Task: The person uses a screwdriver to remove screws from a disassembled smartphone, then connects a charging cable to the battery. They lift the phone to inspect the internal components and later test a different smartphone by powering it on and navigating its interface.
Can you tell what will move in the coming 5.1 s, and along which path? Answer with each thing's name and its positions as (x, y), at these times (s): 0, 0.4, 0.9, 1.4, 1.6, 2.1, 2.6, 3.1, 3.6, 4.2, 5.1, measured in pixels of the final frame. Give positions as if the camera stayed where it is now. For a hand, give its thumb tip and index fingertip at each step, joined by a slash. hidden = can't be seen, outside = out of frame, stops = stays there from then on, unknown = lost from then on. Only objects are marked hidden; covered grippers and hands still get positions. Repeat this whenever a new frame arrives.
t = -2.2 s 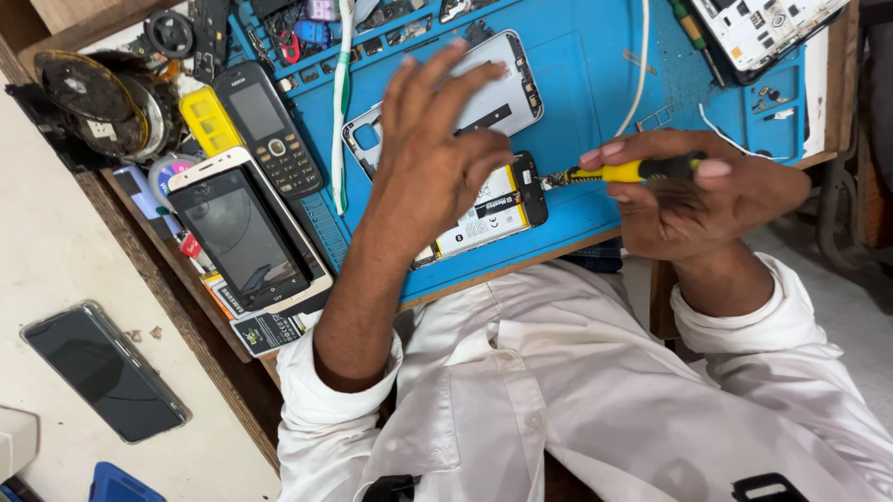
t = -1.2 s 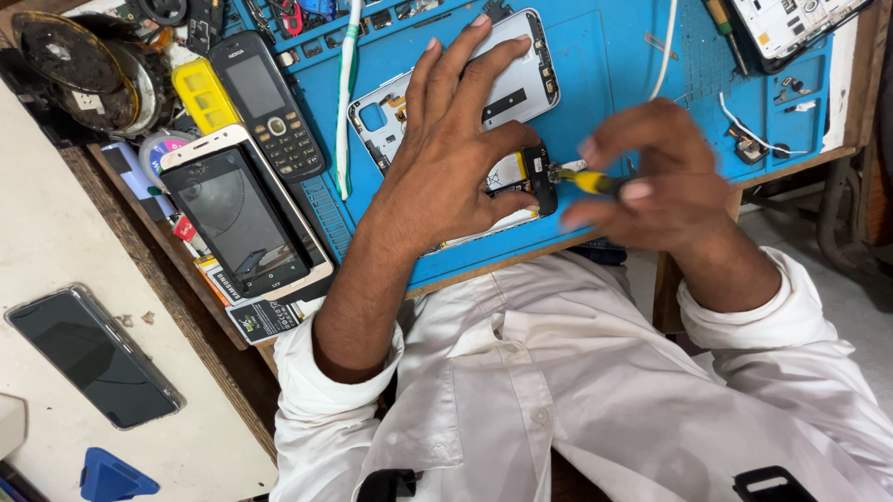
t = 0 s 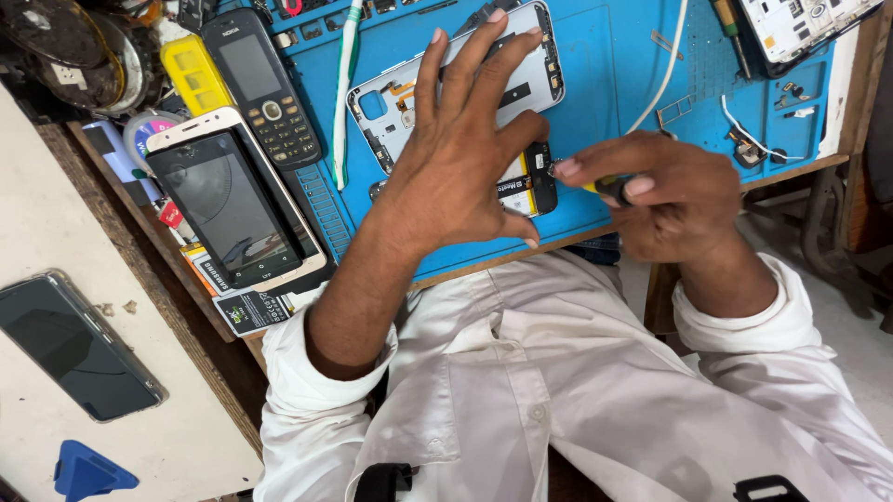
yellow and black screwdriver: (594, 184) (600, 175) (628, 164) (639, 147) (645, 159) (591, 192) (571, 205) (571, 181) (574, 182) (574, 159) (611, 147)
opened smartphone with yellow-edged battery: (505, 187) (504, 187) (500, 207) (497, 208) (478, 196) (478, 196) (477, 200) (493, 167) (498, 168) (499, 158) (478, 175)
left hand: (532, 250)/(531, 151) (533, 234)/(532, 144) (554, 177)/(540, 165) (550, 175)/(544, 157) (509, 139)/(505, 121) (504, 121)/(491, 111) (519, 150)/(518, 102) (524, 222)/(532, 113) (532, 204)/(535, 109) (532, 206)/(533, 107) (481, 96)/(473, 93)
right hand: (594, 165)/(623, 155) (583, 202)/(636, 184) (621, 171)/(696, 147) (627, 156)/(724, 143) (630, 167)/(720, 145) (585, 188)/(629, 163) (556, 249)/(606, 216) (569, 187)/(592, 185) (579, 174)/(599, 174) (570, 200)/(618, 162) (605, 158)/(665, 120)

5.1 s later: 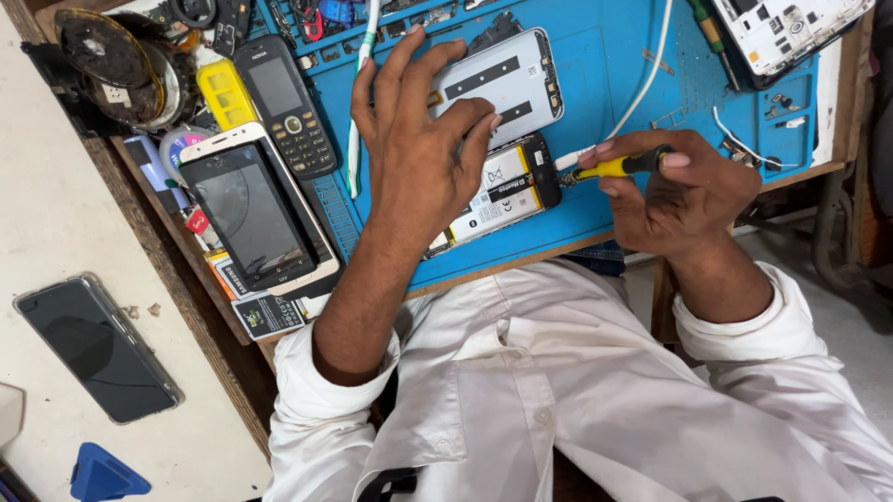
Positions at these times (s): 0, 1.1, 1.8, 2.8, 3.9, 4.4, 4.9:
yellow and black screwdriver: (613, 167) (598, 189) (588, 195) (590, 183) (595, 200) (585, 222) (584, 213)
opened smartphone with yellow-edged battery: (491, 195) (499, 186) (516, 180) (509, 184) (490, 196) stops
left hand: (494, 125)/(487, 122) (535, 227)/(526, 152) (549, 221)/(536, 152) (539, 214)/(528, 146) (503, 140)/(486, 138) (520, 173)/(510, 150) (515, 173)/(505, 151)
right hand: (608, 178)/(660, 143) (581, 195)/(631, 177) (568, 224)/(610, 205) (582, 180)/(618, 170) (589, 204)/(631, 174) (568, 220)/(599, 209) (570, 229)/(614, 210)

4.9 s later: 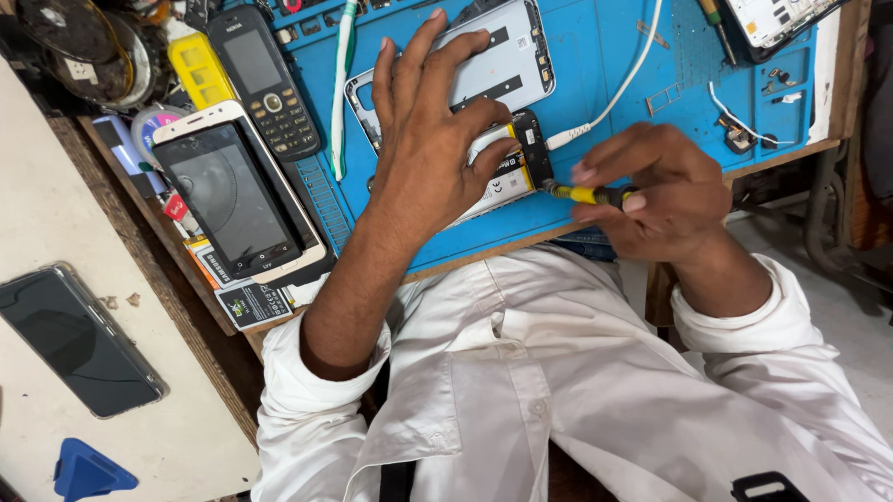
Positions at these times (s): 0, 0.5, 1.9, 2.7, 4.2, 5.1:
yellow and black screwdriver: (586, 195) (567, 201) (635, 150) (603, 180) (586, 206) (587, 184)
opened smartphone with yellow-edged battery: (488, 179) (492, 178) (485, 169) (484, 178) (493, 167) (495, 162)
left hand: (511, 153)/(501, 129) (514, 150)/(502, 132) (547, 202)/(542, 174) (480, 120)/(479, 111) (532, 201)/(526, 126) (529, 200)/(539, 92)
right hand: (570, 212)/(621, 192) (576, 205)/(591, 203) (650, 161)/(728, 130) (622, 187)/(664, 158) (591, 195)/(610, 191) (578, 226)/(623, 182)

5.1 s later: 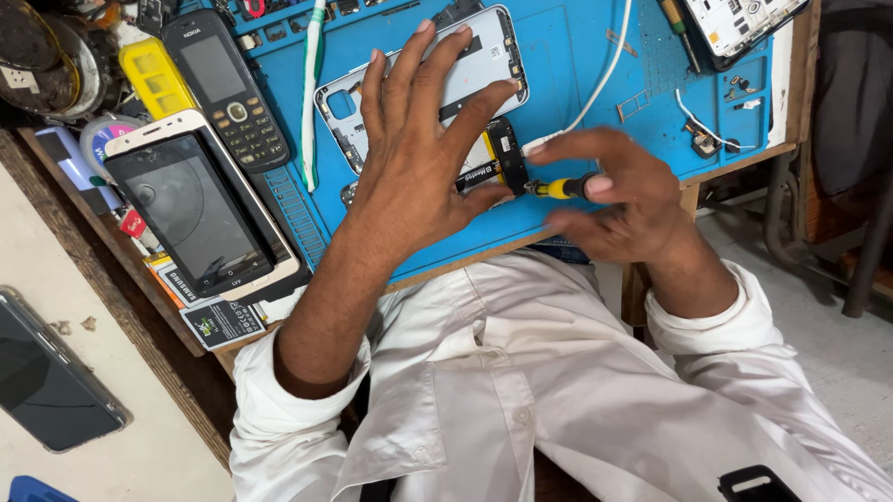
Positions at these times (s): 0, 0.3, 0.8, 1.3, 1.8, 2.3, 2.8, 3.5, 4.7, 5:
yellow and black screwdriver: (561, 188) (568, 196) (614, 161) outside outside stops
opened smartphone with yellow-edged battery: (472, 167) (469, 168) (458, 160) (450, 181) (446, 156) (447, 159) (441, 159) (407, 106) (373, 60) (387, 61)
white charging cable: (614, 63) (614, 63) (614, 63) (614, 63) (614, 63) (614, 63) (614, 63) outside outside outside
small black phone speaker cover: (511, 156) (511, 156) (511, 156) (511, 156) hidden hidden hidden hidden (588, 57) (597, 62)
small thin metal pry blade: hidden hidden hidden (606, 158) hidden hidden hidden hidden (625, 155) (618, 161)
left hand: (507, 205)/(512, 98) (508, 205)/(510, 120) (528, 186)/(520, 176) (441, 121)/(437, 109) (389, 179)/(355, 131) (354, 190)/(306, 152) (348, 188)/(314, 150) (410, 200)/(211, 139) (378, 82)/outside (381, 69)/outside
right hand: (556, 229)/(596, 185) (555, 214)/(592, 195) (616, 175)/(681, 147) outside (521, 190)/(484, 114) (517, 163)/(496, 108) (511, 175)/(483, 110) (500, 115)/(492, 77) (639, 171)/(649, 157) (642, 166)/(656, 162)

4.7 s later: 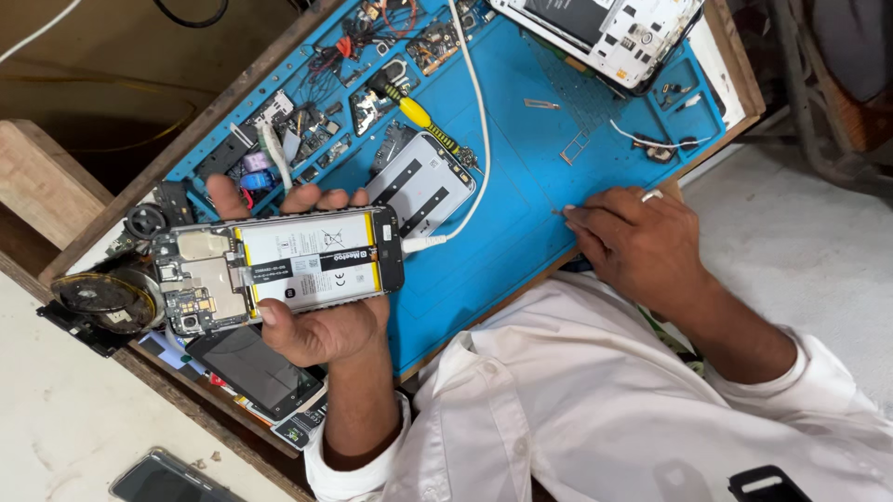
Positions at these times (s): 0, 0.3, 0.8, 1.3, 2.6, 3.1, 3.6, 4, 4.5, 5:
opened smartphone with yellow-edged battery: (279, 268) (287, 266) (304, 239) (288, 236) (283, 235) (258, 246) (241, 262) (237, 265) (252, 272) (263, 261)
white charging cable: (486, 146) (486, 149) (476, 130) (437, 71) (435, 98) (438, 111) (435, 118) (429, 117) (406, 111) (406, 116)
small black phone speaker cover: (388, 248) (392, 254) (400, 243) (393, 243) (393, 250) (390, 254) (461, 257) (448, 234) stops
small thin metal pry blade: (561, 211) (559, 216) (549, 212) (376, 212) (377, 233) hidden hidden hidden (446, 283) (446, 283)
left hand: (264, 306)/(221, 193) (259, 303)/(232, 179) (287, 237)/(286, 176) (273, 239)/(281, 184) (252, 250)/(272, 176) (253, 260)/(239, 194) (214, 287)/(183, 217) (208, 288)/(170, 225) (245, 280)/(182, 223) (252, 266)/(210, 214)
right hand: (568, 229)/(569, 218) (572, 222)/(579, 218) (562, 228)/(548, 215) (385, 215)/(361, 211) (386, 220)/(368, 231) (396, 249)/(393, 244) (475, 293)/(471, 296) (466, 293)/(452, 298) (368, 253)/(351, 260) (360, 258)/(341, 259)

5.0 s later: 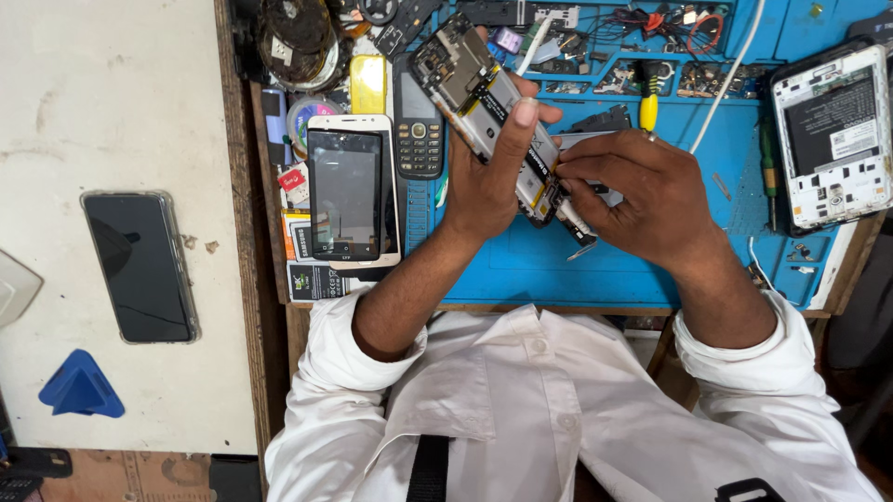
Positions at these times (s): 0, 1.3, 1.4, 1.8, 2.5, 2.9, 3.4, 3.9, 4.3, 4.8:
opened smartphone with yellow-edged battery: (491, 120) (483, 126) (483, 122) (491, 121) (520, 128) (521, 129) (532, 133) (522, 135) (520, 132) (531, 138)
white charging cable: (714, 106) (719, 107) (723, 107) (734, 105) (750, 112) (744, 116) (735, 120) (724, 118) (735, 119) (743, 126)
left hand: (522, 114)/(484, 48) (494, 99)/(477, 46) (491, 98)/(478, 43) (501, 105)/(493, 38) (519, 137)/(520, 29) (519, 134)/(525, 35) (521, 132)/(535, 46) (515, 137)/(528, 45) (519, 150)/(526, 37) (551, 159)/(535, 49)
right hand: (564, 181)/(564, 168) (559, 238)/(582, 162) (557, 251)/(583, 166) (564, 240)/(586, 167) (585, 279)/(610, 191) (588, 277)/(609, 191) (603, 300)/(609, 184) (589, 275)/(597, 185) (590, 268)/(598, 196) (589, 212)/(600, 204)

